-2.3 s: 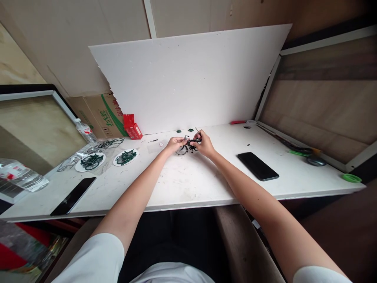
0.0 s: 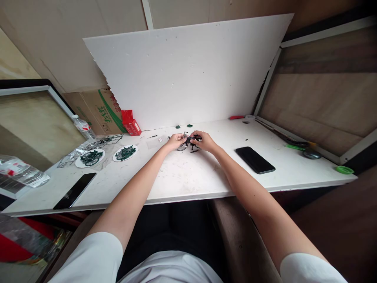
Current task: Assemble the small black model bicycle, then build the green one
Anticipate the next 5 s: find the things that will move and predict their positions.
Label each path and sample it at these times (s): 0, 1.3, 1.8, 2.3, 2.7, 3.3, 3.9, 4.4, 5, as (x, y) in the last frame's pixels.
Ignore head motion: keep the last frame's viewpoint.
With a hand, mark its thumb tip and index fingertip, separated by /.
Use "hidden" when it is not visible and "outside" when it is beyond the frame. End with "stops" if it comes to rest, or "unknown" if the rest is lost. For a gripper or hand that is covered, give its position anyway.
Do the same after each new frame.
black model bicycle: (190, 142) (193, 140) (198, 135) (200, 134) (201, 133) stops
left hand: (190, 139)/(188, 137) (188, 140)/(187, 138) (192, 134)/(192, 132) (194, 132)/(193, 130) (194, 132)/(195, 130) (198, 131)/(199, 128) (196, 133)/(198, 129) (191, 134)/(193, 128) (138, 128)/(136, 131)
right hand: (191, 140)/(190, 138) (206, 139)/(206, 139) (212, 134)/(209, 133) (210, 136)/(214, 130) (211, 134)/(216, 129) (226, 128)/(232, 122) (222, 132)/(224, 124) (223, 134)/(228, 122) (222, 130)/(231, 114)

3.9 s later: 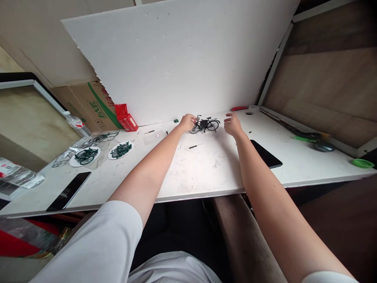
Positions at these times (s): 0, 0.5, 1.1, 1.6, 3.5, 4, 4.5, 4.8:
white paper plate: (85, 157) (85, 157) (85, 157) (85, 157) (85, 157) (85, 157) (85, 156) (94, 152)
pile of green bicycle parts with wheels: (87, 156) (87, 156) (87, 156) (87, 156) (87, 156) (87, 156) (86, 155) (96, 150)
left hand: (195, 126)/(198, 122) (189, 128)/(192, 121) (132, 124)/(131, 126) (109, 148)/(106, 150) unknown
right hand: (224, 125)/(226, 116) (224, 127)/(230, 114) (224, 122)/(234, 104) (224, 125)/(235, 107) (220, 129)/(223, 115) (222, 130)/(224, 117) (222, 130)/(225, 120) (218, 128)/(219, 120)

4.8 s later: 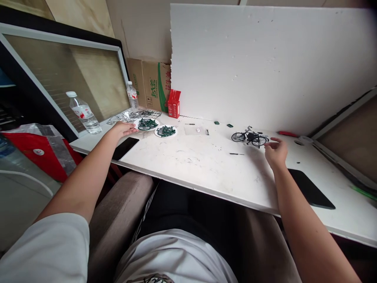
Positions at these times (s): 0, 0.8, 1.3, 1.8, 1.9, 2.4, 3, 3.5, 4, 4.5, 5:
white paper plate: (147, 124) (195, 142) (198, 145) (188, 141) (186, 140) (150, 120) (139, 124) stops
pile of green bicycle parts with wheels: (148, 123) (196, 142) (204, 148) (206, 151) (206, 151) (206, 151) (206, 151) (206, 151) (206, 151) (203, 152) (203, 152)
left hand: (135, 127)/(135, 126) (186, 141)/(185, 141) (190, 140)/(190, 141) (184, 134)/(182, 135) (181, 133)/(179, 133) (140, 120)/(141, 123) (164, 137)/(164, 138) (199, 172)/(204, 160) (195, 166)/(196, 160) (192, 161)/(191, 157) (191, 163)/(191, 157)
right hand: (266, 146)/(270, 139) (240, 154)/(238, 154) (242, 154)/(239, 155) (241, 154)/(239, 156) (242, 154)/(239, 156) (242, 153)/(240, 155) (242, 154)/(241, 156) (239, 154)/(231, 150) (206, 159)/(206, 146) (204, 159)/(207, 145) (207, 155)/(208, 140)

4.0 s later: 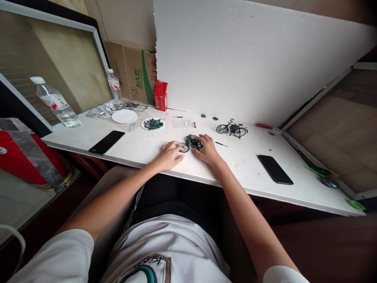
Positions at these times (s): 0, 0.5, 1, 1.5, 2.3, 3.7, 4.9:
green bicycle frame: hidden hidden (192, 139) (194, 140) (194, 136) (174, 137) (173, 139)
left hand: (183, 157)/(185, 152) (180, 152)/(179, 149) (180, 155)/(179, 149) (180, 155)/(180, 149) (181, 152)/(180, 142) (175, 139)/(174, 142) (174, 139)/(173, 142)
right hand: (193, 150)/(194, 138) (191, 150)/(195, 137) (194, 147)/(195, 132) (195, 141)/(196, 139) (201, 139)/(202, 131) (196, 146)/(190, 143) (189, 149)/(187, 143)

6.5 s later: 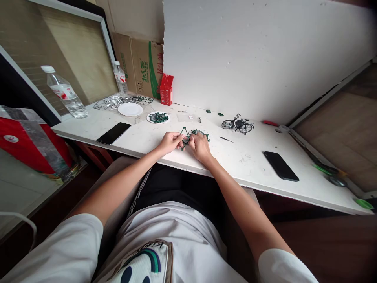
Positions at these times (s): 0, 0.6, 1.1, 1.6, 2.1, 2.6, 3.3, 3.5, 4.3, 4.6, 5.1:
green bicycle frame: (184, 136) (184, 137) (178, 134) (176, 132) (174, 130) (175, 131) (177, 133) (177, 133) (179, 135) stops
left hand: (187, 134)/(186, 140) (186, 133)/(185, 140) (183, 132)/(182, 137) (186, 140)/(181, 131) (176, 128)/(183, 135) (179, 131)/(183, 135) (182, 135)/(181, 136) (182, 135)/(181, 136) (184, 138)/(183, 135) (184, 138)/(183, 136) (184, 139)/(183, 138)
right hand: (190, 137)/(190, 146) (197, 133)/(200, 142) (215, 130)/(213, 134) (216, 129)/(214, 136) (214, 139)/(210, 128) (206, 145)/(202, 136) (201, 140)/(200, 139) (202, 140)/(201, 139) (198, 141)/(198, 141) (202, 129)/(201, 132) (199, 129)/(202, 132)

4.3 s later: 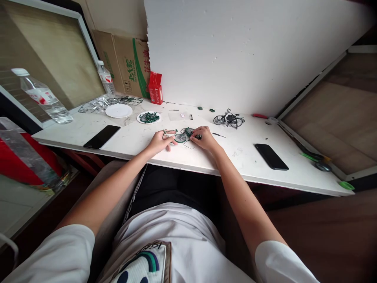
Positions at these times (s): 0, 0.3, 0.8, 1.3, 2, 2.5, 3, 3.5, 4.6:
small green bicycle fork piece: hidden (193, 131) (190, 131) (183, 132) (180, 130) (180, 130) (180, 131) (180, 131) (180, 135)
left hand: (176, 137)/(175, 133) (175, 136)/(174, 135) (176, 137)/(175, 137) (176, 136)/(175, 130) (174, 133)/(172, 126) (174, 133)/(171, 125) (175, 133)/(171, 127) (175, 134)/(171, 128) (178, 141)/(176, 137)
right hand: (190, 138)/(190, 139) (192, 127)/(193, 129) (189, 126)/(193, 129) (185, 131)/(186, 130) (183, 131)/(186, 131) (184, 129)/(186, 130) (184, 129)/(186, 131) (185, 129)/(186, 130) (177, 138)/(176, 136)

